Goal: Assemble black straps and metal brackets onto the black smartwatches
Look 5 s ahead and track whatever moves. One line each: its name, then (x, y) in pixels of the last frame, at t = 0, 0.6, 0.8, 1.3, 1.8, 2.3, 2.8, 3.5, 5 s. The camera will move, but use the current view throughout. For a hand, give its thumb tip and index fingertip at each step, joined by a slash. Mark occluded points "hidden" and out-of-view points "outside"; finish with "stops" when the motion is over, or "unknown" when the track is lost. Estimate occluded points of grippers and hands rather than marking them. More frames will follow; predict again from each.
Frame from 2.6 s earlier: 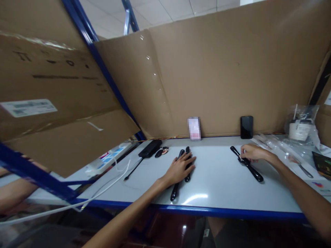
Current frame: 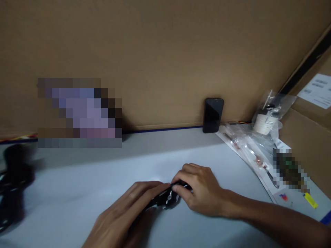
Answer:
left hand: (150, 206)/(170, 189) (152, 209)/(168, 199) (150, 207)/(169, 190) (148, 207)/(169, 192) (148, 208)/(166, 188) (149, 210)/(173, 194) (146, 209)/(163, 201) (146, 211)/(168, 196) (146, 212)/(170, 194)
right hand: (172, 187)/(173, 186) (176, 192)/(176, 197) (178, 197)/(168, 200) (176, 196)/(167, 194) (168, 219)/(161, 197) (174, 205)/(166, 208) (172, 209)/(167, 210) (171, 208)/(166, 208) (178, 200)/(174, 207)

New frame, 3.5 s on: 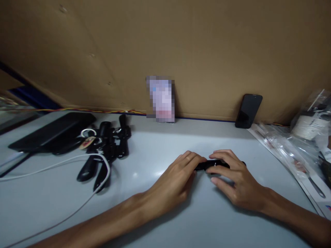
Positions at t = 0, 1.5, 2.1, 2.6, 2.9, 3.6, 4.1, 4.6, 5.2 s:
left hand: (193, 172)/(210, 166) (192, 173)/(211, 166) (197, 172)/(203, 169) (199, 175)/(204, 166) (201, 175)/(211, 165) (202, 176)/(209, 168) (201, 175)/(207, 169) (198, 178)/(205, 171) (199, 178)/(210, 165)
right hand: (213, 174)/(208, 174) (217, 171)/(215, 175) (216, 177)/(207, 179) (218, 175)/(212, 176) (209, 131)/(195, 118) (202, 124)/(190, 116) (210, 169)/(211, 166) (213, 175)/(211, 172) (214, 180)/(206, 176)

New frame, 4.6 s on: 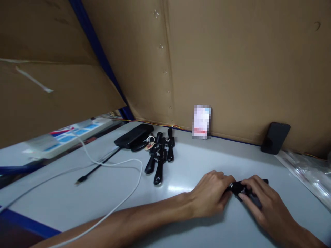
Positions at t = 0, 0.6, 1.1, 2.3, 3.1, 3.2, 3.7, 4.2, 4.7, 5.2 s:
black two-handled watch-shaped body: (238, 187) (237, 187) (238, 187) (231, 175) (232, 172) (229, 171) (229, 171) (235, 172) (231, 157) (231, 157)
black two-handled watch-shaped body: (170, 143) (170, 143) (170, 143) (170, 143) (170, 143) (170, 143) (172, 141) (196, 173) (212, 191) (218, 194)
slotted silver metal plate: hidden hidden hidden (238, 190) (239, 188) (239, 188) (242, 184) (246, 180) (249, 176) (249, 176)
left hand: (227, 194)/(233, 188) (228, 193)/(238, 183) (227, 194)/(238, 185) (222, 183)/(231, 175) (227, 170)/(230, 165) (220, 161)/(221, 155) (185, 151)/(187, 156) (220, 182)/(212, 188) outside (235, 205)/(229, 205)
right hand: (243, 193)/(240, 190) (244, 197)/(236, 192) (243, 193)/(241, 191) (242, 205)/(232, 198) (236, 201)/(230, 180) (233, 205)/(228, 179) (232, 204)/(229, 178) (242, 190)/(236, 182) (260, 176)/(253, 176) (260, 172)/(251, 164)

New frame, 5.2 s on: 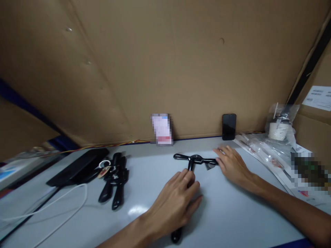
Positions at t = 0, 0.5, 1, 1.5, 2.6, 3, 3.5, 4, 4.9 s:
black two-handled watch-shaped body: (186, 189) (192, 182) (193, 169) (203, 186) (199, 184) stops
left hand: (198, 192)/(194, 194) (194, 186)/(204, 178) (190, 175)/(195, 160) (200, 193)/(201, 181) (200, 191)/(203, 185) (201, 190)/(203, 186) (201, 192)/(199, 190) (199, 192)/(198, 188) (200, 192)/(200, 184)
right hand: (220, 157)/(213, 153) (228, 159)/(225, 163) (224, 161)/(212, 152) (222, 159)/(210, 149) (203, 184)/(207, 183) (204, 184)/(208, 183) (207, 175)/(210, 184) (203, 182)/(206, 183) (212, 179)/(202, 188)

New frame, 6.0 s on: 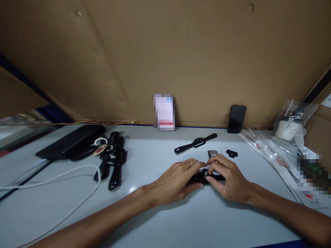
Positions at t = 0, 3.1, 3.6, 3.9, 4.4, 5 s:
left hand: (202, 182)/(206, 172) (203, 182)/(209, 171) (203, 182)/(206, 174) (202, 181)/(202, 179) (200, 182)/(199, 175) (201, 182)/(204, 169)
right hand: (209, 175)/(210, 176) (243, 228)/(234, 227) (244, 196)/(220, 201) (209, 174)/(208, 171) (204, 174)/(206, 175) (208, 171)/(201, 176)

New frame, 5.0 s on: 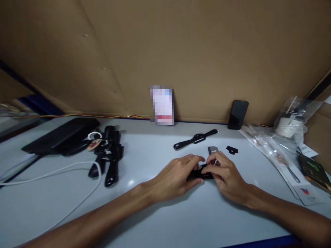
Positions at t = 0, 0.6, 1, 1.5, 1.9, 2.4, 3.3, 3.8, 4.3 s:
black two-handled watch-shaped body: (203, 172) (205, 171) (204, 171) (204, 176) (204, 176) (204, 176) (200, 172) (193, 146) (188, 144)
small black cap bracket: hidden hidden hidden hidden hidden hidden (221, 148) (230, 146) (231, 147)
left hand: (201, 178)/(204, 166) (201, 178)/(206, 164) (202, 177)/(207, 158) (202, 180)/(210, 161) (204, 187)/(212, 163) (204, 185)/(212, 162) (197, 177)/(200, 169) (189, 154)/(188, 148) (186, 149)/(183, 145)
right hand: (209, 168)/(202, 173) (202, 172)/(204, 170) (210, 167)/(202, 166) (210, 171)/(208, 174) (207, 174)/(205, 175) (205, 176)/(205, 174) (220, 148)/(220, 150) (228, 143)/(226, 145) (229, 142)/(227, 143)

